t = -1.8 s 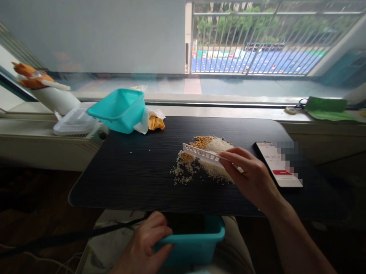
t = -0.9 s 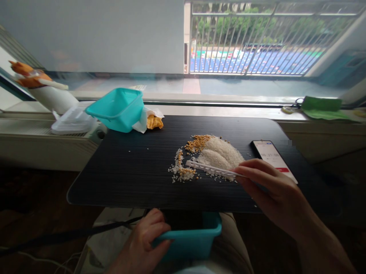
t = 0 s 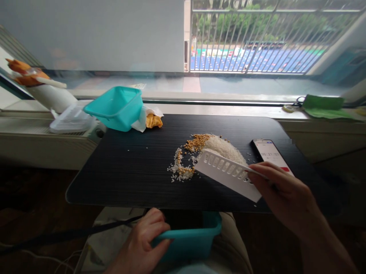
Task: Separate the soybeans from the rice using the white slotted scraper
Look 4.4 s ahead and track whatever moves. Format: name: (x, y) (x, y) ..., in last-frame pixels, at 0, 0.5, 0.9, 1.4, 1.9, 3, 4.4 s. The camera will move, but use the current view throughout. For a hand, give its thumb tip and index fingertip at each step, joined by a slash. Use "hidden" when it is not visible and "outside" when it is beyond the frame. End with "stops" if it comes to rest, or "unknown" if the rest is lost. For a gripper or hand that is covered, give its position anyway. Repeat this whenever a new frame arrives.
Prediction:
white slotted scraper: (229, 174) (232, 184) (232, 186) (227, 187) (228, 199) (226, 176) (232, 182)
right hand: (250, 176)/(244, 172) (259, 185)/(251, 181) (253, 186)/(246, 183) (250, 186)/(243, 185) (252, 195)/(243, 191) (245, 169)/(240, 168) (251, 173)/(246, 173)

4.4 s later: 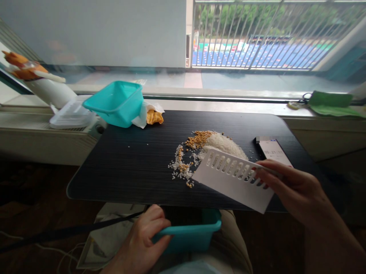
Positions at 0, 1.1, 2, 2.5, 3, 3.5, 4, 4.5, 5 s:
white slotted scraper: (234, 180) (219, 199) (236, 167) (231, 183) (222, 198) (200, 200) (222, 181) (214, 170) (213, 170)
teal plastic tub: (188, 230) (188, 231) (187, 230) (187, 230) (187, 230) (178, 231) (186, 230) stops
left hand: (167, 227)/(171, 237) (164, 229)/(170, 238) (166, 228)/(170, 238) (166, 227)/(170, 237) (167, 228)/(170, 237) (159, 226)/(160, 236) (166, 227)/(169, 238) stops
right hand: (255, 171)/(249, 171) (237, 190)/(229, 191) (256, 163)/(250, 161) (253, 176)/(247, 174) (242, 190)/(235, 189) (219, 192)/(213, 197) (242, 176)/(238, 173) (233, 170)/(227, 168) (233, 170)/(226, 168)

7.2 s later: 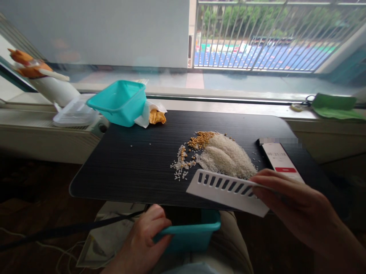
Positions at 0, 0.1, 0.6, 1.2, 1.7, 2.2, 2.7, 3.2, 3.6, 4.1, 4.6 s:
white slotted scraper: (228, 192) (231, 172) (227, 165) (225, 165) (224, 163) (219, 163) (218, 166) (211, 194) (178, 192) (229, 162) (230, 164)
teal plastic tub: (188, 230) (187, 230) (187, 230) (187, 229) (188, 230) (187, 229) (188, 230) (183, 232) (167, 231) (189, 235) (195, 234)
left hand: (167, 227)/(171, 237) (167, 228)/(171, 237) (167, 228)/(171, 237) (167, 227)/(172, 236) (167, 227)/(171, 236) (166, 227)/(171, 236) (166, 228)/(171, 236) (161, 228)/(165, 237) (148, 228)/(151, 237) (164, 233)/(169, 241) (172, 232)/(175, 241)
right hand: (253, 188)/(246, 185) (253, 174)/(248, 171) (246, 164)/(240, 162) (244, 163)/(238, 164) (244, 161)/(238, 161) (236, 159)/(231, 160) (234, 161)/(230, 161) (231, 186)/(222, 186) (196, 189)/(187, 191) (249, 163)/(243, 158) (247, 161)/(241, 160)

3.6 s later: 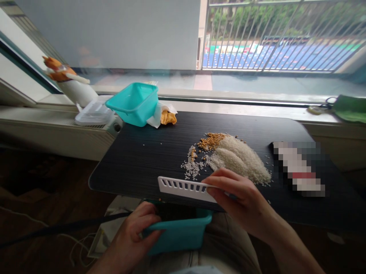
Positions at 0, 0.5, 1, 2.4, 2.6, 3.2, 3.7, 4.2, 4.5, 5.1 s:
white slotted scraper: (192, 191) (243, 164) (243, 166) (196, 135) (183, 129) (193, 153) (208, 130) (214, 143) (220, 147) (235, 149)
teal plastic tub: (177, 228) (199, 234) (205, 234) (205, 234) (205, 232) stops
pile of yellow soybeans: (211, 142) (211, 142) (211, 142) (211, 142) (211, 142) (215, 135) (209, 146) (203, 152) (204, 154) (210, 149)
left hand: (160, 224)/(162, 233) (175, 230)/(180, 239) (182, 230)/(185, 240) (179, 232)/(185, 238) (178, 232)/(184, 238) (178, 232)/(185, 237) (178, 232)/(183, 239) (178, 232)/(183, 239) (179, 230)/(183, 239) (181, 228)/(185, 237)
right hand: (209, 189)/(200, 190) (265, 166)/(258, 161) (262, 164)/(255, 162) (216, 136)/(208, 135) (199, 127)/(192, 129) (214, 149)/(205, 149) (224, 130)/(219, 130) (235, 140)/(230, 141) (241, 143)/(235, 144) (265, 145)/(256, 146)

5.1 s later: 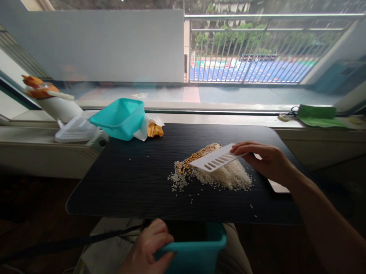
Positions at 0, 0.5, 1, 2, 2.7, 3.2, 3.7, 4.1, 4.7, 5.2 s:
white slotted scraper: (216, 158) (205, 147) (215, 165) (227, 183) (219, 204) (221, 179) (222, 193) (222, 193) (208, 210) (193, 223)
teal plastic tub: (191, 246) (192, 246) (192, 247) (191, 249) (191, 248) (191, 247) (191, 248) (191, 248) (174, 247) (167, 256)
left hand: (169, 246)/(173, 256) (165, 250)/(173, 255) (168, 249)/(173, 256) (166, 249)/(173, 256) (168, 248)/(174, 256) (169, 246)/(174, 256) (169, 246)/(174, 257) (168, 247)/(173, 256) (156, 242)/(159, 255) (153, 243)/(156, 255)
right hand: (240, 153)/(233, 155) (230, 146)/(221, 142) (235, 163)/(223, 159) (256, 184)/(243, 174) (246, 196)/(234, 187) (243, 176)/(234, 169) (246, 186)/(236, 179) (243, 186)/(233, 178) (227, 201)/(223, 195) (206, 205)/(208, 203)

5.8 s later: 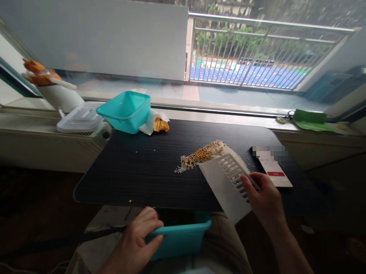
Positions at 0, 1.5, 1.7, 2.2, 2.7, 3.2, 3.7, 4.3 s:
white slotted scraper: (228, 186) (221, 167) (218, 167) (222, 175) (234, 188) (235, 179) (203, 152) (212, 161)
teal plastic tub: (178, 235) (196, 236) (195, 234) (195, 234) (200, 237) stops
left hand: (160, 227)/(164, 238) (172, 238)/(175, 246) (173, 237)/(176, 246) (174, 232)/(177, 241) (177, 237)/(182, 245) stops
right hand: (241, 176)/(247, 178) (227, 164)/(229, 166) (225, 163)/(226, 166) (230, 169)/(230, 172) (244, 182)/(244, 184) (244, 173)/(246, 177) (206, 145)/(208, 150) (218, 155)/(217, 158)

